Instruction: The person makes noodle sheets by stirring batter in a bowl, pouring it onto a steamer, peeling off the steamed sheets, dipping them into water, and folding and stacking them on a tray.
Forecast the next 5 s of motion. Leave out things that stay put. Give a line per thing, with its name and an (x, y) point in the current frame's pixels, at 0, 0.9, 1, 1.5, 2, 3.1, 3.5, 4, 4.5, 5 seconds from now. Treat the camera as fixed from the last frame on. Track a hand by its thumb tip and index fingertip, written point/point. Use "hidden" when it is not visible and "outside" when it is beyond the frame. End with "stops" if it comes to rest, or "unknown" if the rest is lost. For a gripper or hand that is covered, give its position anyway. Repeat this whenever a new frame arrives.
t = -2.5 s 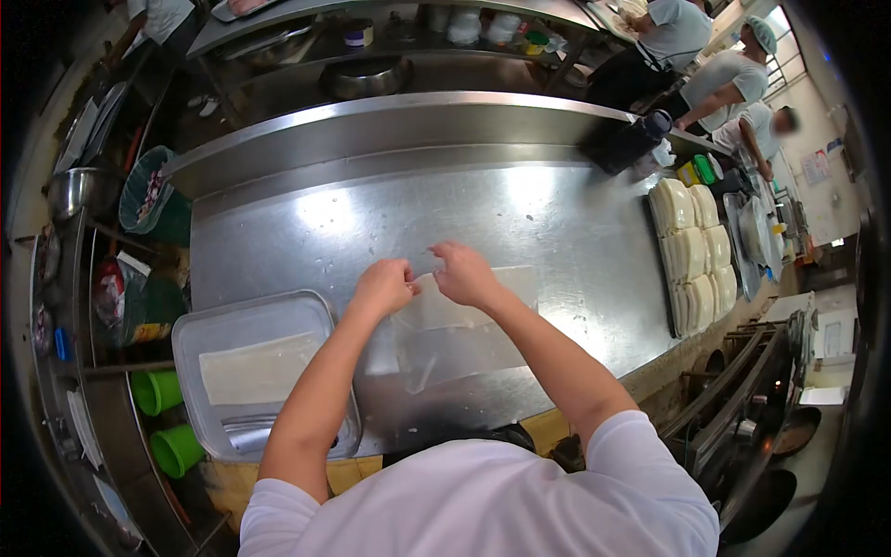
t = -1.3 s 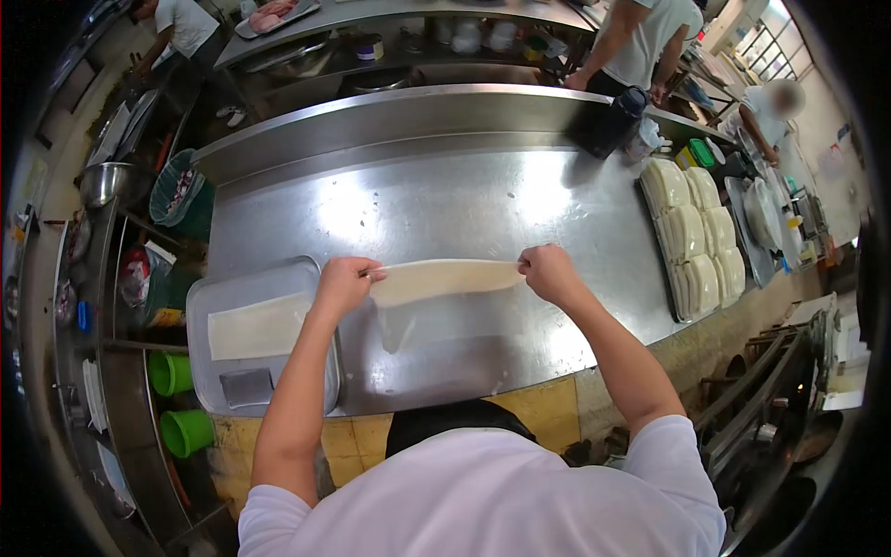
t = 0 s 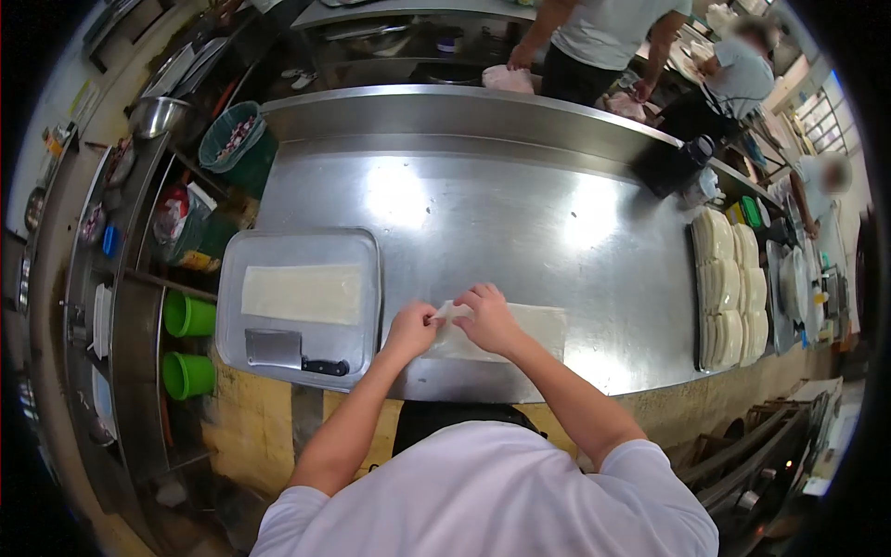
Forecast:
white steamed noodle sheet: (496, 334) (614, 348) (646, 357) (481, 357) (314, 317) (304, 295) (304, 292) (304, 292) hidden hidden
left hand: (440, 318)/(433, 314) (648, 333)/(634, 330) (690, 346)/(677, 342) (429, 314)/(415, 321) (244, 300)/(245, 304) (237, 279)/(235, 277) (281, 314)/(279, 301) (469, 429)/(477, 410) outside/(607, 549) outside
right hand: (458, 316)/(460, 306) (584, 385)/(585, 374) (589, 377)/(588, 363) (545, 384)/(537, 369) (354, 314)/(349, 308) (342, 287)/(353, 280) (363, 346)/(371, 334) (484, 450)/(492, 435) outside/(594, 556) outside

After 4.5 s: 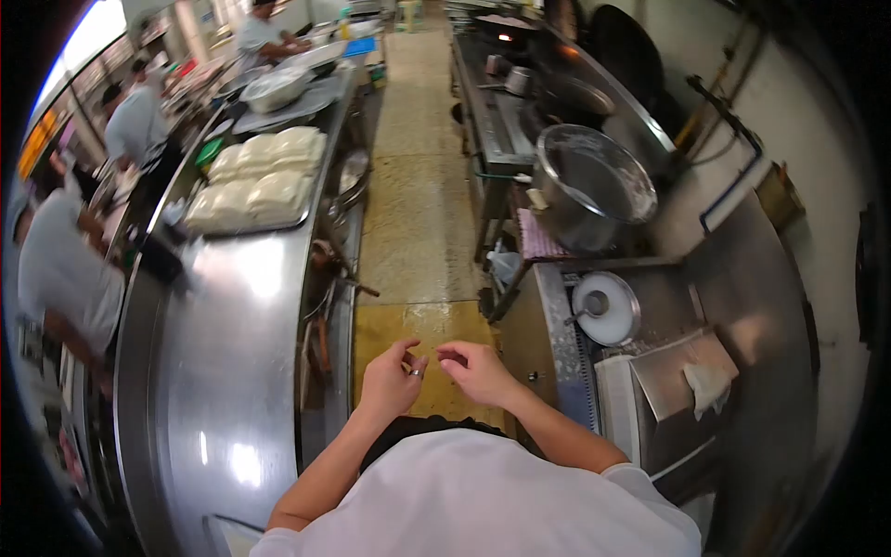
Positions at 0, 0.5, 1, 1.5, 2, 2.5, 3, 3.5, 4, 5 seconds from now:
long-handled metal ladle: hidden (570, 149) (589, 133) (617, 171) (602, 166) (613, 164) (619, 176) (607, 167) (594, 167) (617, 166)
left hand: (424, 361)/(415, 342) (529, 236)/(528, 224) (555, 164)/(558, 153) (569, 183)/(568, 178) stops
right hand: (443, 362)/(439, 350) (563, 200)/(572, 176) (600, 119)/(608, 119) (642, 200)/(644, 205) (618, 210)/(622, 211) (649, 192)/(649, 197) (639, 211)/(640, 213) (622, 211)/(627, 206) (620, 205)/(622, 208) (644, 197)/(644, 201)

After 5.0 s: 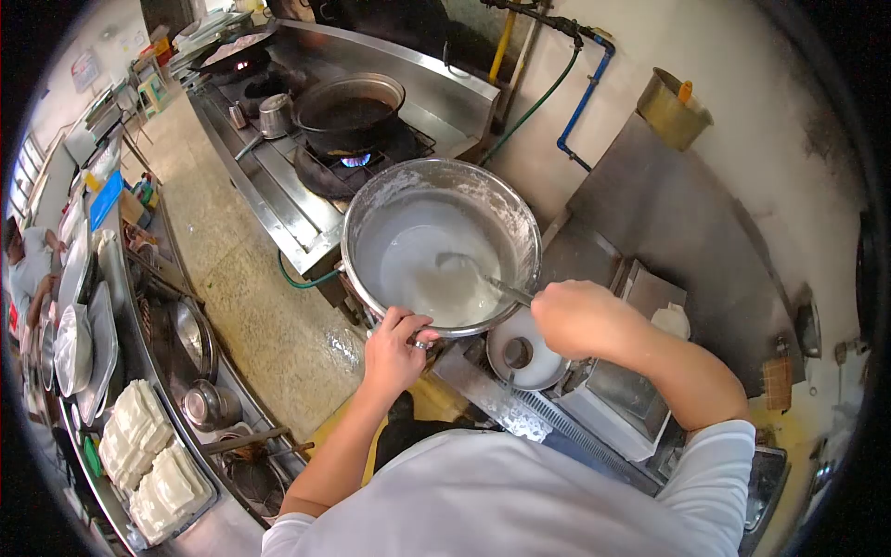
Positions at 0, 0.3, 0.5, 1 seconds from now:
long-handled metal ladle: (490, 280) (453, 273) (485, 275) (471, 264)
right hand: (561, 331)/(559, 327) (514, 339)/(516, 320) (544, 327)/(543, 314) (528, 333)/(530, 315)

